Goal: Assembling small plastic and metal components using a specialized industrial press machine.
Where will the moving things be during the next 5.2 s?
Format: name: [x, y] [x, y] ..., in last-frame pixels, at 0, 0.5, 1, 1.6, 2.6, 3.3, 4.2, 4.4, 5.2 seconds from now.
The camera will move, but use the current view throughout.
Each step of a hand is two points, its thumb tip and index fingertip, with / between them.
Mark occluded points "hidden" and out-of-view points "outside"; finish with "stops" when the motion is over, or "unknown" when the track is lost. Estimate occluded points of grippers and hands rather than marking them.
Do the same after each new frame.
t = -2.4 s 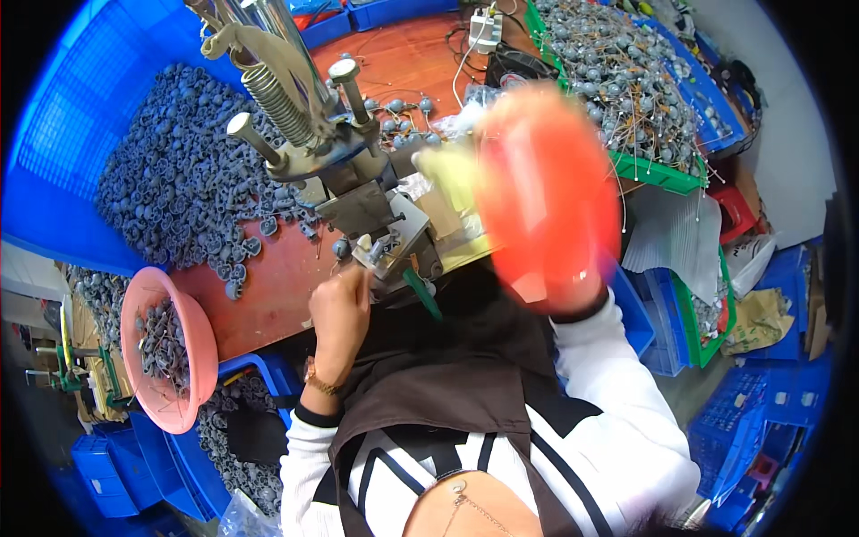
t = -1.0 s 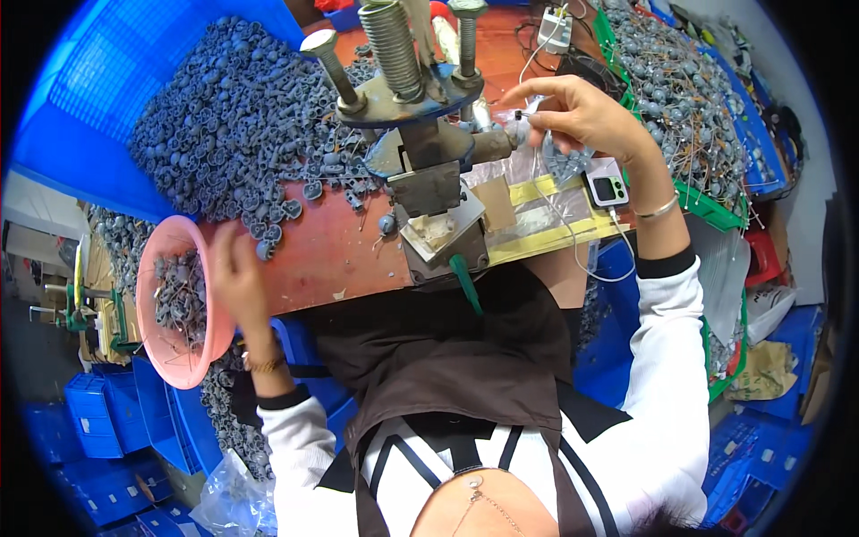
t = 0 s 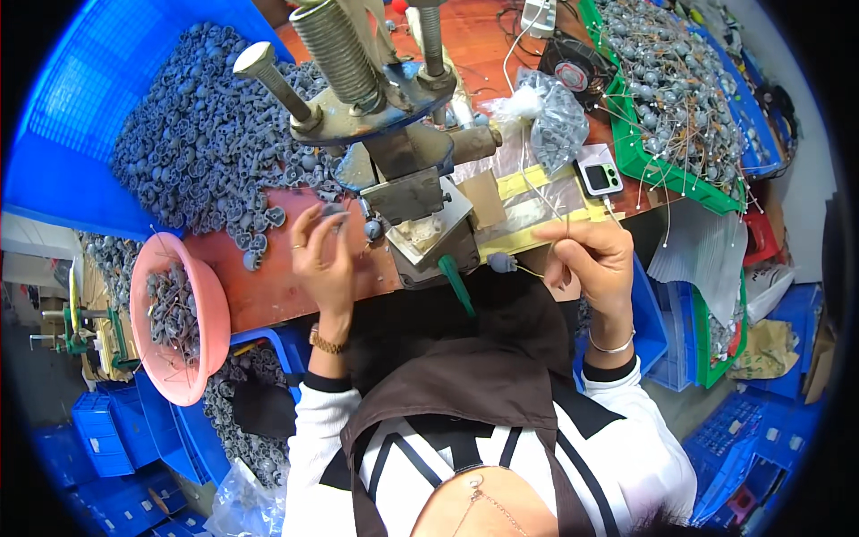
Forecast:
press lever with red knob: [411, 32] [411, 32] [411, 32] [411, 32] hidden hidden [545, 123] [431, 437] hidden
wire with gray ball ends: [537, 262] [513, 260] [459, 267] [412, 270] [425, 262] [423, 256] [389, 286] [366, 287] hidden
gray plastic half shell: [333, 211] [383, 225] [419, 223] [419, 223] [419, 223] hidden hidden hidden hidden
gray plastic half shell: hidden hidden [300, 163] [379, 237] [407, 256] [418, 259] hidden hidden hidden
left hand: [351, 227]/[348, 215] [374, 231]/[375, 215] [296, 186]/[298, 170] [379, 253]/[370, 236] [414, 271]/[400, 236] [413, 263]/[398, 241] [391, 295]/[389, 285] [368, 297]/[364, 291] [144, 313]/[149, 297]
right hand: [555, 237]/[536, 229] [516, 275]/[502, 282] [475, 276]/[463, 279] [422, 273]/[431, 297] [440, 272]/[441, 273] [434, 251]/[437, 244] [516, 111]/[505, 78] [405, 387]/[426, 368] [469, 128]/[476, 124]

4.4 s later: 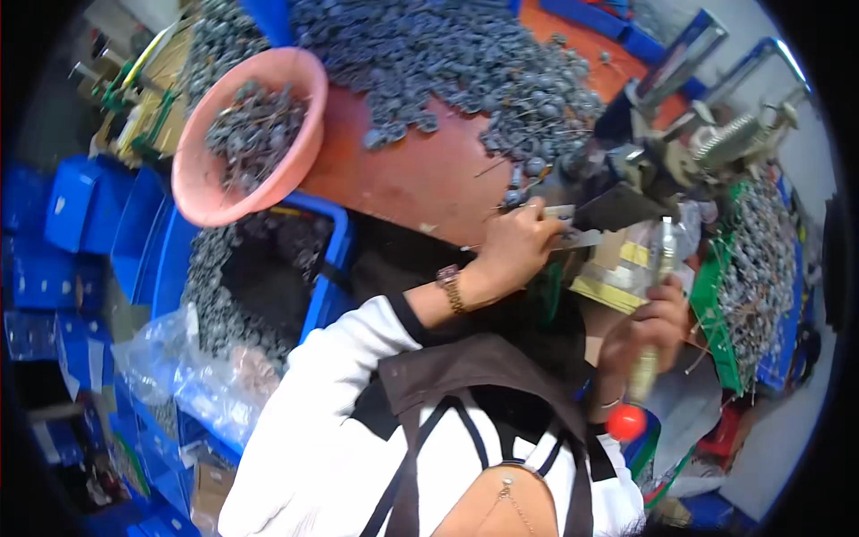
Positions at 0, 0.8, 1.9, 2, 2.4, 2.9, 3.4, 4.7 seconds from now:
wire with gray ball ends: hidden hidden [721, 145] [705, 152] [726, 183] [705, 169] [719, 232] [607, 224]
gray plastic half shell: hidden hidden [502, 137] [518, 152] [577, 183] [584, 211] stops
gray plastic half shell: hidden hidden hidden hidden hidden hidden [488, 88] [603, 211]
left hand: [556, 234]/[556, 227] [289, 83]/[300, 75] [526, 141]/[519, 130] [539, 157]/[534, 143] [579, 193]/[577, 172] [587, 222]/[583, 187] [483, 85]/[486, 78] [599, 231]/[613, 216]
right hand: [657, 304]/[667, 298] [649, 173]/[652, 174] [748, 149]/[733, 140] [723, 146]/[712, 140] [775, 199]/[779, 189] [730, 165]/[724, 156] [758, 257]/[755, 260] [611, 233]/[604, 236]

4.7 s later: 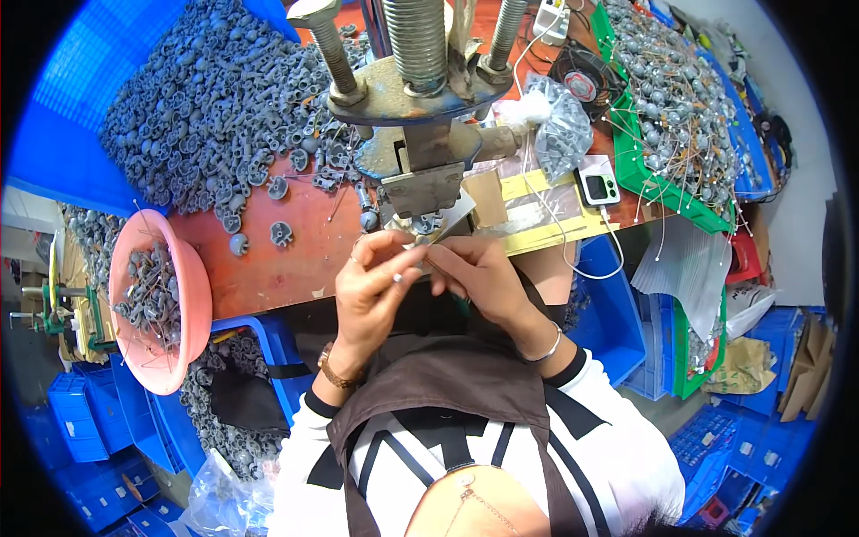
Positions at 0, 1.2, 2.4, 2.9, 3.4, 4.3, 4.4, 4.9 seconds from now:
wire with gray ball ends: [424, 255] [436, 238] [299, 268] hidden hidden hidden hidden hidden
wire with gray ball ends: hidden hidden hidden [499, 191] [537, 204] [513, 285] [502, 286] [506, 280]
gray plastic half shell: [407, 248] [429, 226] hidden hidden hidden hidden hidden hidden
gray plastic half shell: [281, 235] [281, 235] [281, 235] [281, 235] [314, 220] [427, 226] stops
left hand: [416, 272]/[421, 247] [423, 238]/[422, 222] [200, 313]/[221, 300] [250, 249]/[242, 233] [302, 237]/[300, 214] [235, 204]/[222, 195] [222, 175]/[204, 167] [225, 79]/[204, 71]
right hand: [435, 261]/[432, 266] [457, 237]/[462, 234] [491, 121]/[504, 121] [513, 114]/[497, 121] [620, 146]/[596, 133] [531, 294]/[528, 315] [525, 302]/[522, 320] [523, 289]/[519, 309]

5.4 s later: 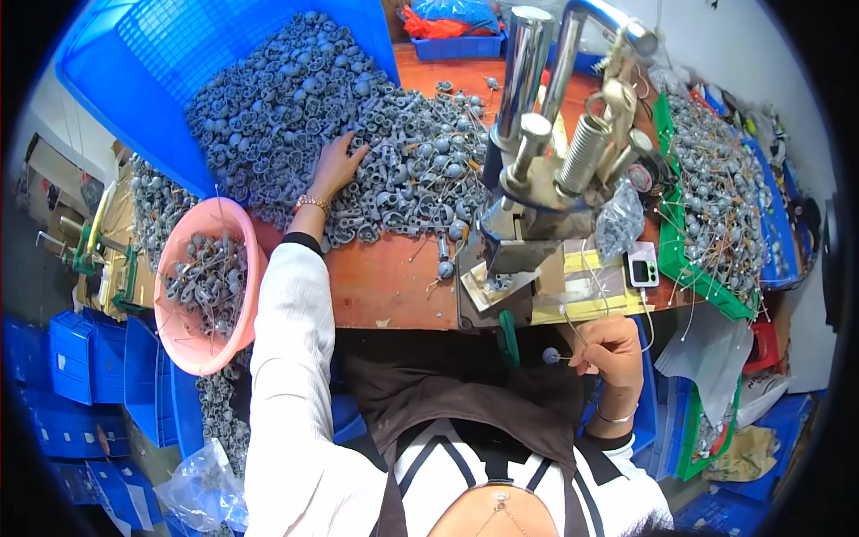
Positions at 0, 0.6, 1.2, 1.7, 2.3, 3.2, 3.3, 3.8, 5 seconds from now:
press lever with red knob: hidden hidden hidden hidden hidden hidden hidden [612, 127] [585, 133]
wire with gray ball ends: [566, 349] [592, 375] [564, 328] [525, 312] [549, 299] [532, 283] [532, 279] [530, 292] [519, 315]
gray plastic half shell: hidden [368, 200] [387, 190] [486, 282] [503, 279] [524, 276] [529, 274] hidden hidden
left hand: [370, 148]/[356, 132] [377, 204]/[375, 183] [389, 201]/[388, 187] [478, 295]/[477, 272] [489, 292]/[495, 279] [521, 282]/[521, 268] [518, 285]/[522, 270] [525, 299]/[528, 287] [505, 322]/[510, 329]
right hand: [586, 350]/[580, 360] [604, 379]/[593, 382] [563, 332]/[558, 330] [526, 320]/[533, 325] [556, 288]/[549, 292] [536, 287]/[542, 269] [548, 282]/[552, 263] [643, 190]/[640, 160] [651, 197]/[642, 184]

